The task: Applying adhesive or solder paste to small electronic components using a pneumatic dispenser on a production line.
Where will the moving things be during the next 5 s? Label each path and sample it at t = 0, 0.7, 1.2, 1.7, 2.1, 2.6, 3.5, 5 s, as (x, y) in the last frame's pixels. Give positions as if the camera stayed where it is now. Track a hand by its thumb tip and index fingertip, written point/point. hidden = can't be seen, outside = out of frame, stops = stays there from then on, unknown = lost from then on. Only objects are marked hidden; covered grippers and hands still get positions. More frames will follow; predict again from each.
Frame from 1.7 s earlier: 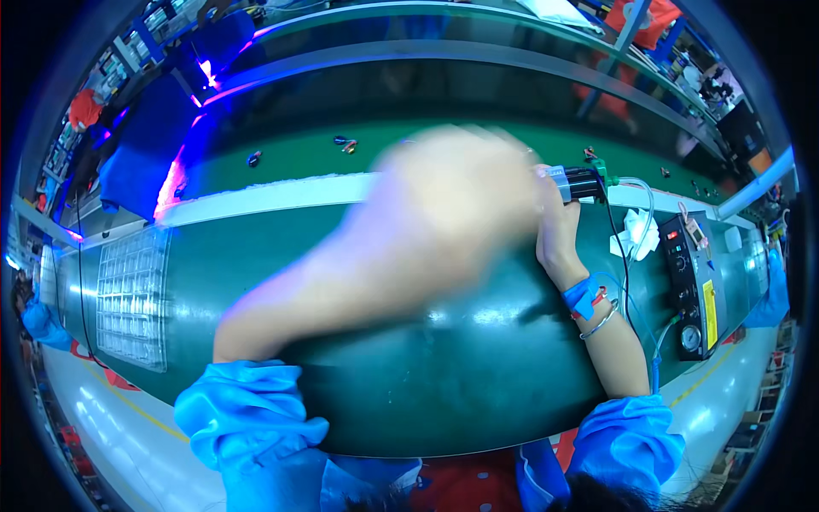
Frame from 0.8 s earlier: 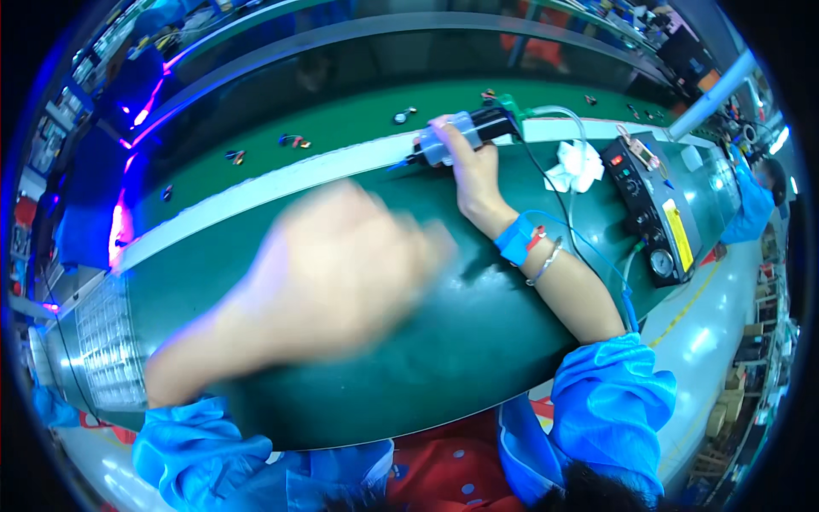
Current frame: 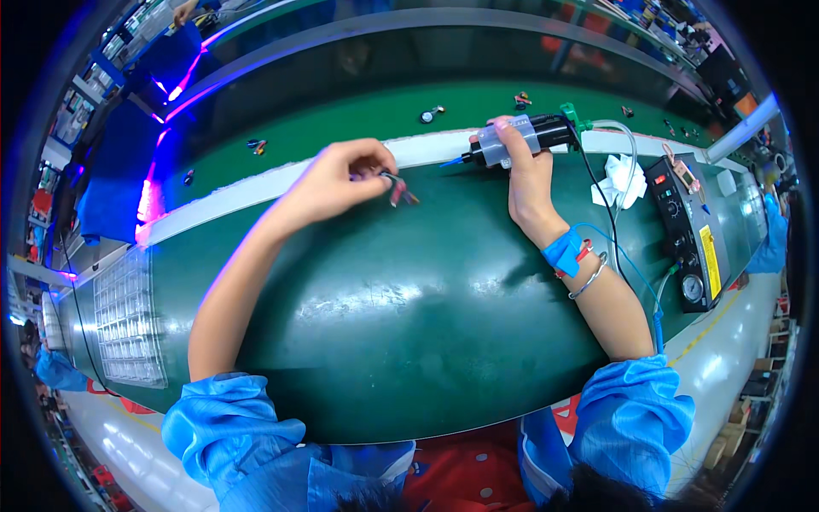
pneumatic syringe dispenser with blue tip: (514, 138) (501, 147) (497, 145) (500, 146) (507, 142) (510, 141) (516, 137) (503, 141)
small wired electronic component: (397, 188) (420, 206) (424, 205) (425, 206) (422, 206) (305, 138) (274, 146) (274, 146)
small wired electronic component: (431, 114) (431, 114) (431, 114) (431, 114) (431, 114) (431, 114) (413, 207) (421, 210)
left hand: (382, 180)/(387, 172) (409, 212)/(407, 200) (413, 213)/(408, 206) (412, 213)/(409, 206) (412, 212)/(409, 205) (304, 140)/(298, 123) (409, 202)/(411, 196) (413, 212)/(413, 202)
right hand: (501, 122)/(495, 121) (476, 141)/(472, 139) (472, 143)/(469, 141) (472, 146)/(470, 143) (482, 134)/(479, 128) (492, 128)/(486, 126) (497, 124)/(489, 122) (478, 136)/(476, 129)

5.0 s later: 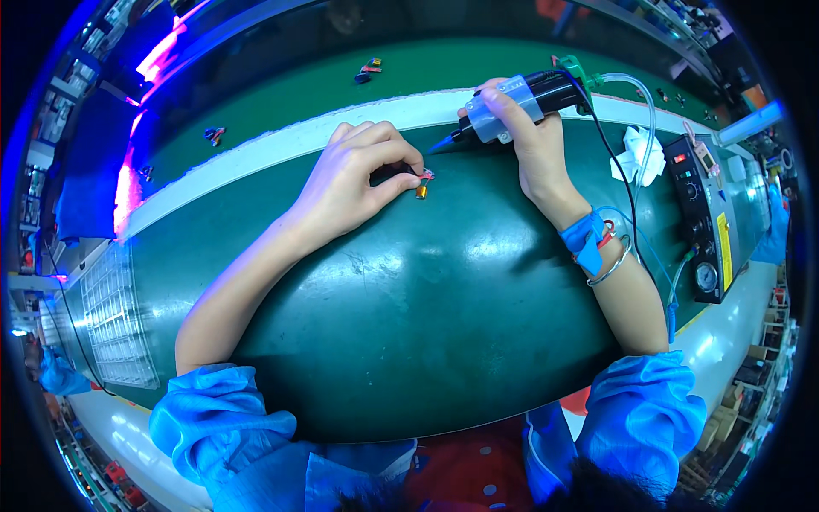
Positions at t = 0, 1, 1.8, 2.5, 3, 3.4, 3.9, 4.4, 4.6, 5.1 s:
small wired electronic component: (422, 183) hidden (250, 126) (222, 135) (216, 102) (195, 135) stops
small wired electronic component: (369, 69) (344, 72) (337, 100) (337, 100) (337, 100) (337, 100) (298, 102) (424, 172) stops
left hand: (412, 184)/(412, 173) (341, 82)/(325, 77) (270, 110)/(270, 104) (250, 121)/(242, 117) (234, 87)/(232, 90) (196, 112)/(199, 107) (310, 113)/(304, 108) (410, 186)/(405, 179) (402, 188)/(402, 180) (405, 183)/(390, 182)
right hand: (489, 97)/(485, 90) (499, 89)/(492, 87) (506, 88)/(498, 84) (509, 87)/(497, 84) (511, 88)/(501, 84) (509, 84)/(499, 82) (513, 87)/(500, 85) (516, 86)/(505, 82) (508, 90)/(498, 88) (475, 108)/(473, 103)

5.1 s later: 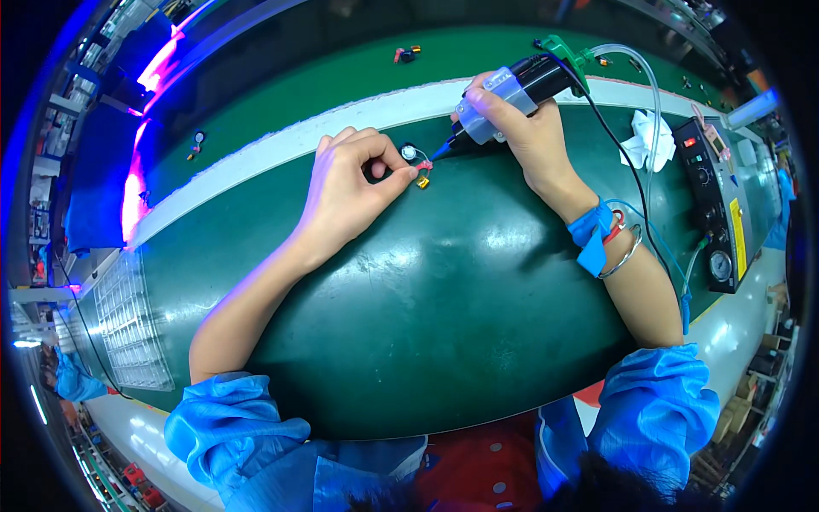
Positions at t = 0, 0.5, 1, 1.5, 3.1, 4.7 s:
pneumatic syringe dispenser with blue tip: (512, 96) (512, 97) (520, 94) (535, 91) (528, 89) (549, 88)
small wired electronic component: (418, 165) (417, 167) (412, 165) (291, 98) (200, 141) (200, 141)
small wired electronic component: (407, 54) (407, 54) (407, 54) (407, 54) (452, 160) (397, 66)
left hand: (408, 177)/(393, 177) (408, 177)/(391, 179) (399, 168)/(386, 167) (281, 97)/(273, 97) (427, 158)/(416, 153) (382, 76)/(375, 74)
right hand: (475, 97)/(473, 92) (474, 98)/(473, 89) (494, 81)/(490, 74) (513, 74)/(503, 74) (494, 88)/(492, 84) (528, 64)/(519, 66)

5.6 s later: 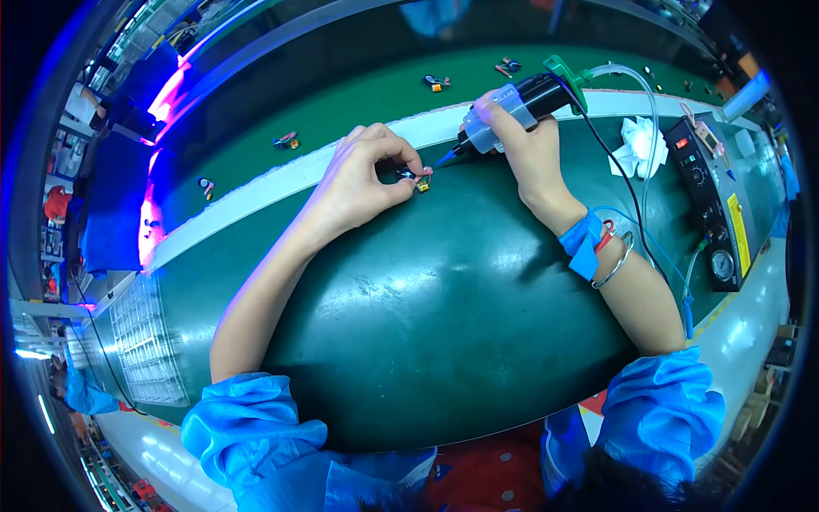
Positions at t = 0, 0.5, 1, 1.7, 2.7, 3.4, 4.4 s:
pneumatic syringe dispenser with blue tip: (514, 111) (504, 111) (509, 110) (517, 103) (524, 103) (517, 106) (497, 117)
small wired electronic component: (416, 177) (419, 178) (421, 177) (221, 178) stops
small wired electronic component: (436, 82) (436, 82) (436, 82) (436, 82) (408, 188) (406, 175) (406, 180)
left hand: (407, 183)/(409, 171) (411, 181)/(415, 172) (408, 183)/(412, 175) (336, 106)/(337, 82) (401, 172)/(388, 164) (410, 192)/(406, 168) (411, 194)/(405, 171)
right hand: (483, 106)/(482, 99) (472, 110)/(474, 103) (475, 111)/(477, 104) (486, 96)/(485, 92) (497, 90)/(495, 88) (489, 96)/(488, 93) (457, 124)/(460, 109)

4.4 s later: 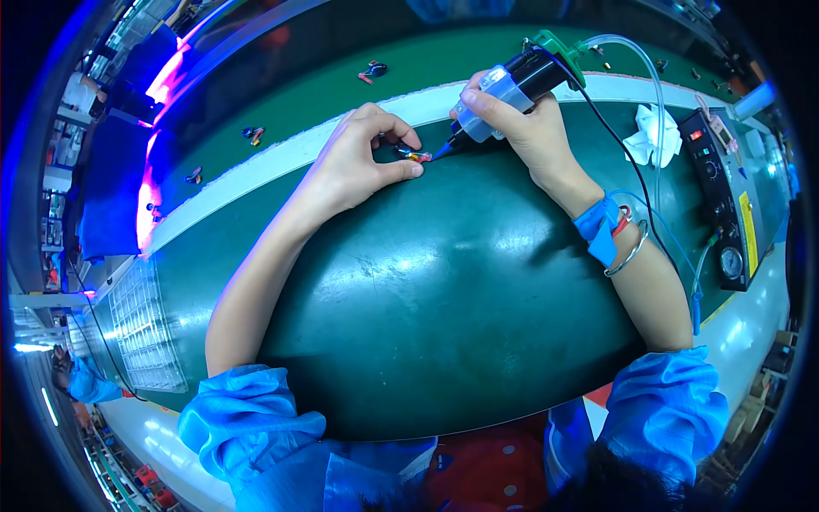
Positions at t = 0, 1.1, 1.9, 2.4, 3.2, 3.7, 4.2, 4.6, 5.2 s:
pneumatic syringe dispenser with blue tip: (509, 93) (519, 82) (520, 86) (519, 90) (537, 78) (549, 76) (567, 79) (561, 79) (523, 82)
small wired electronic component: (412, 155) hidden (211, 166) stops
small wired electronic component: (372, 72) (339, 78) (436, 170) (438, 170) (373, 111) (314, 120) (250, 137) stops
small wired electronic component: hidden (500, 45) (500, 45) (500, 45) (500, 45) (409, 56) (435, 178) (432, 165) (448, 163)
left hand: (417, 172)/(410, 147) (332, 93)/(320, 80) (425, 165)/(409, 162) (423, 163)/(409, 164) (359, 106)/(352, 103) (395, 68)/(383, 60) (415, 174)/(414, 159) (423, 172)/(430, 164) (428, 168)/(416, 162)
right hand: (467, 99)/(470, 84) (483, 75)/(481, 70) (487, 86)/(484, 79) (481, 89)/(480, 82) (508, 65)/(504, 60) (525, 56)/(517, 56) (546, 55)/(542, 50) (534, 58)/(530, 53) (488, 85)/(486, 78)

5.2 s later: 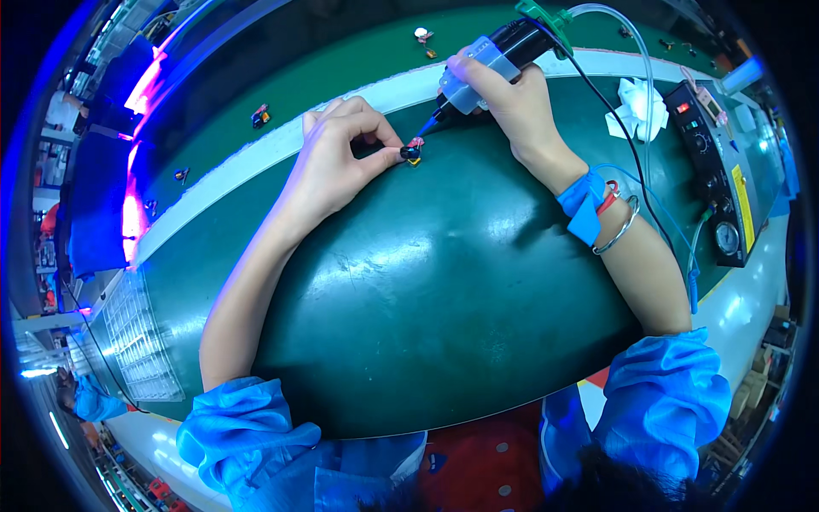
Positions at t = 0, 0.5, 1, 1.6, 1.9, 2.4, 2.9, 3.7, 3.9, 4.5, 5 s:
pneumatic syringe dispenser with blue tip: (494, 64) (495, 69) (508, 62) (511, 57) (532, 55) (528, 53) (508, 61) (482, 69) (482, 69) (529, 56) (538, 52)
small wired electronic component: (412, 151) (411, 153) (330, 97) (296, 103) (274, 107) stops
small wired electronic component: (424, 41) (424, 41) (424, 41) (366, 54) (380, 147) (371, 148) (403, 157) (397, 162) (397, 161) (283, 88) (283, 88)
left hand: (401, 159)/(389, 154) (402, 159)/(388, 156) (319, 101)/(316, 98) (358, 56)/(360, 46) (365, 121)/(365, 119) (369, 161)/(377, 136) (380, 165)/(400, 158) (388, 165)/(404, 157) (389, 165)/(404, 157) (296, 86)/(294, 54) (387, 40)/(383, 37)
right hand: (457, 69)/(456, 63) (460, 71)/(458, 66) (477, 49)/(473, 49) (480, 43)/(476, 43) (506, 35)/(498, 38) (503, 35)/(499, 37) (481, 50)/(476, 45) (444, 78)/(446, 70) (446, 74)/(447, 67) (501, 35)/(499, 37) (516, 28)/(515, 30)

